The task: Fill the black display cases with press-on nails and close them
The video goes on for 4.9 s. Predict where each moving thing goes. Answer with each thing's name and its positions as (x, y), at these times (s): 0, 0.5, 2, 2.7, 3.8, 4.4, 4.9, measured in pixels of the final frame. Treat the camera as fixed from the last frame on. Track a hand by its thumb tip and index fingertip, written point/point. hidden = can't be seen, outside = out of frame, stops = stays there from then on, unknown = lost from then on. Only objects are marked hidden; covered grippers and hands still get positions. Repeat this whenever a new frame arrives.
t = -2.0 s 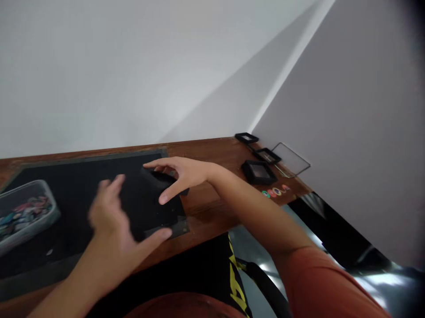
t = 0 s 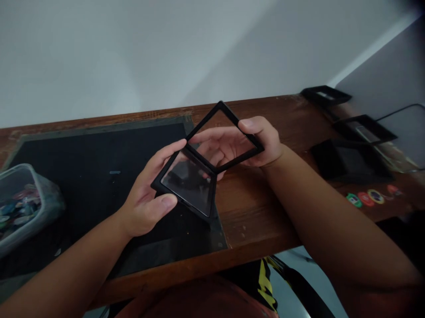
black hinged display case: (203, 163) (209, 171) (177, 164) (177, 164) (180, 172) stops
teal and white press-on nail: hidden hidden hidden hidden (164, 174) (181, 186) (183, 186)
left hand: (179, 197)/(189, 140) (191, 220)/(197, 178) (28, 205)/(20, 199) outside (162, 170)/(167, 167) (179, 190)/(180, 181) (183, 189)/(178, 185)
right hand: (225, 119)/(189, 142) (227, 123)/(188, 157) (183, 153)/(182, 148) (187, 142)/(186, 140) (182, 142)/(186, 155) (179, 146)/(188, 154) (179, 144)/(194, 153)

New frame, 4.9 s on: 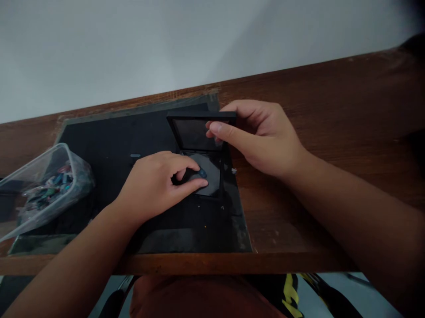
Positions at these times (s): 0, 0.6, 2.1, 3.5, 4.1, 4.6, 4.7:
teal and white press-on nail: (203, 174) (201, 164) (187, 174) stops
left hand: (203, 178)/(197, 173) (196, 167)/(197, 162) (182, 172)/(196, 164) (148, 162)/(144, 140) (136, 167)/(139, 159) (135, 161)/(134, 158) (141, 159)/(139, 154)
right hand: (201, 123)/(218, 136) (201, 127)/(214, 136) (200, 136)/(210, 139) (191, 141)/(211, 146) (190, 144)/(211, 147) (192, 143)/(215, 149) (193, 143)/(216, 150)

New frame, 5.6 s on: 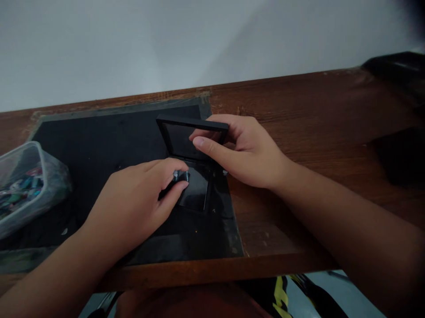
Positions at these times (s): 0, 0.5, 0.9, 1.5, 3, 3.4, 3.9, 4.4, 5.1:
black hinged display case: (193, 163) (191, 165) (187, 168) stops
pink press-on nail: hidden hidden hidden hidden (172, 192) (179, 212) (183, 211) (190, 195) (194, 186)
grayish mauve press-on nail: hidden hidden hidden hidden hidden hidden (170, 184) (137, 154) (137, 163)
left hand: (181, 180)/(184, 175) (178, 184)/(181, 178) (154, 170)/(160, 151) (70, 176)/(64, 174) (173, 191)/(167, 199) (182, 217)/(178, 227) (183, 196)/(183, 204) (150, 153)/(165, 159) (144, 171)/(162, 180)
right hand: (188, 141)/(203, 150) (191, 141)/(194, 149) (189, 148)/(190, 149) (187, 147)/(193, 154) (182, 180)/(175, 142) (171, 220)/(157, 200) (171, 216)/(168, 211) (199, 194)/(187, 202) (209, 183)/(195, 190)

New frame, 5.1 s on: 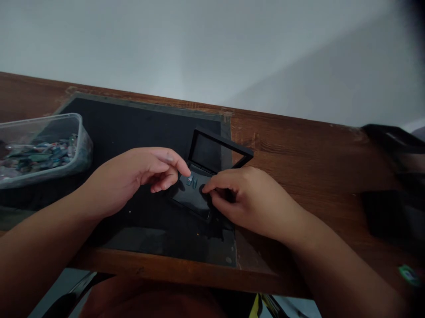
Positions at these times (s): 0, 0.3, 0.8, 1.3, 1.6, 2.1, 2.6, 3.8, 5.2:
grayish mauve press-on nail: (168, 158) (168, 158) (168, 159) (169, 160) (170, 157) (178, 161) (182, 162) (195, 185) (194, 187)
left hand: (172, 167)/(184, 178) (171, 163)/(183, 176) (178, 156)/(185, 176) (179, 145)/(190, 180) (178, 147)/(191, 180) (183, 151)/(193, 183) (183, 154)/(187, 186) (195, 184)/(197, 200) (193, 197)/(192, 204)
right hand: (217, 192)/(203, 196) (210, 187)/(198, 194) (211, 193)/(202, 200) (209, 187)/(204, 193) (209, 187)/(203, 190) (214, 188)/(209, 189) (207, 193)/(205, 192) (198, 190)/(196, 190) (194, 194)/(183, 190)

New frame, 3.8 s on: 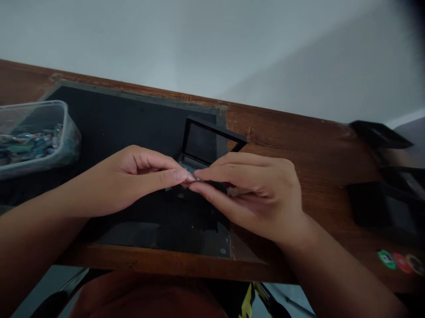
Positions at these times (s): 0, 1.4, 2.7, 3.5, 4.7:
grayish mauve press-on nail: (189, 177) (188, 179) (199, 181) hidden hidden
left hand: (189, 177)/(192, 193) (187, 190)/(187, 197) (186, 180)/(185, 173) (106, 127)/(118, 115) (133, 151)/(145, 132)
right hand: (193, 182)/(191, 182) (189, 185)/(177, 182) (205, 186)/(198, 181) (191, 186)/(198, 196) (189, 186)/(193, 194)

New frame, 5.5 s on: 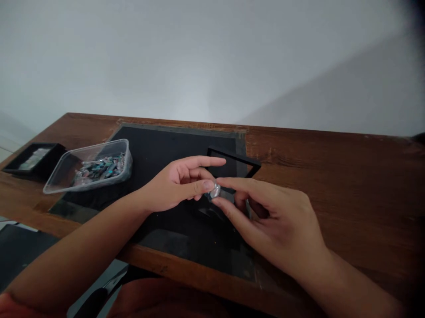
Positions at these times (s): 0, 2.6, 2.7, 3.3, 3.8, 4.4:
silver press-on nail: (214, 191) (228, 205) (228, 205) hidden hidden hidden
left hand: (225, 191)/(233, 163) (118, 169)/(117, 164) (119, 173)/(120, 164) (115, 174)/(120, 168) (113, 176)/(120, 172) (108, 181)/(104, 176)
right hand: (222, 195)/(212, 184) (221, 187)/(235, 204) (218, 191)/(232, 205) (217, 197)/(229, 206) (217, 201)/(227, 208) (218, 202)/(227, 207)

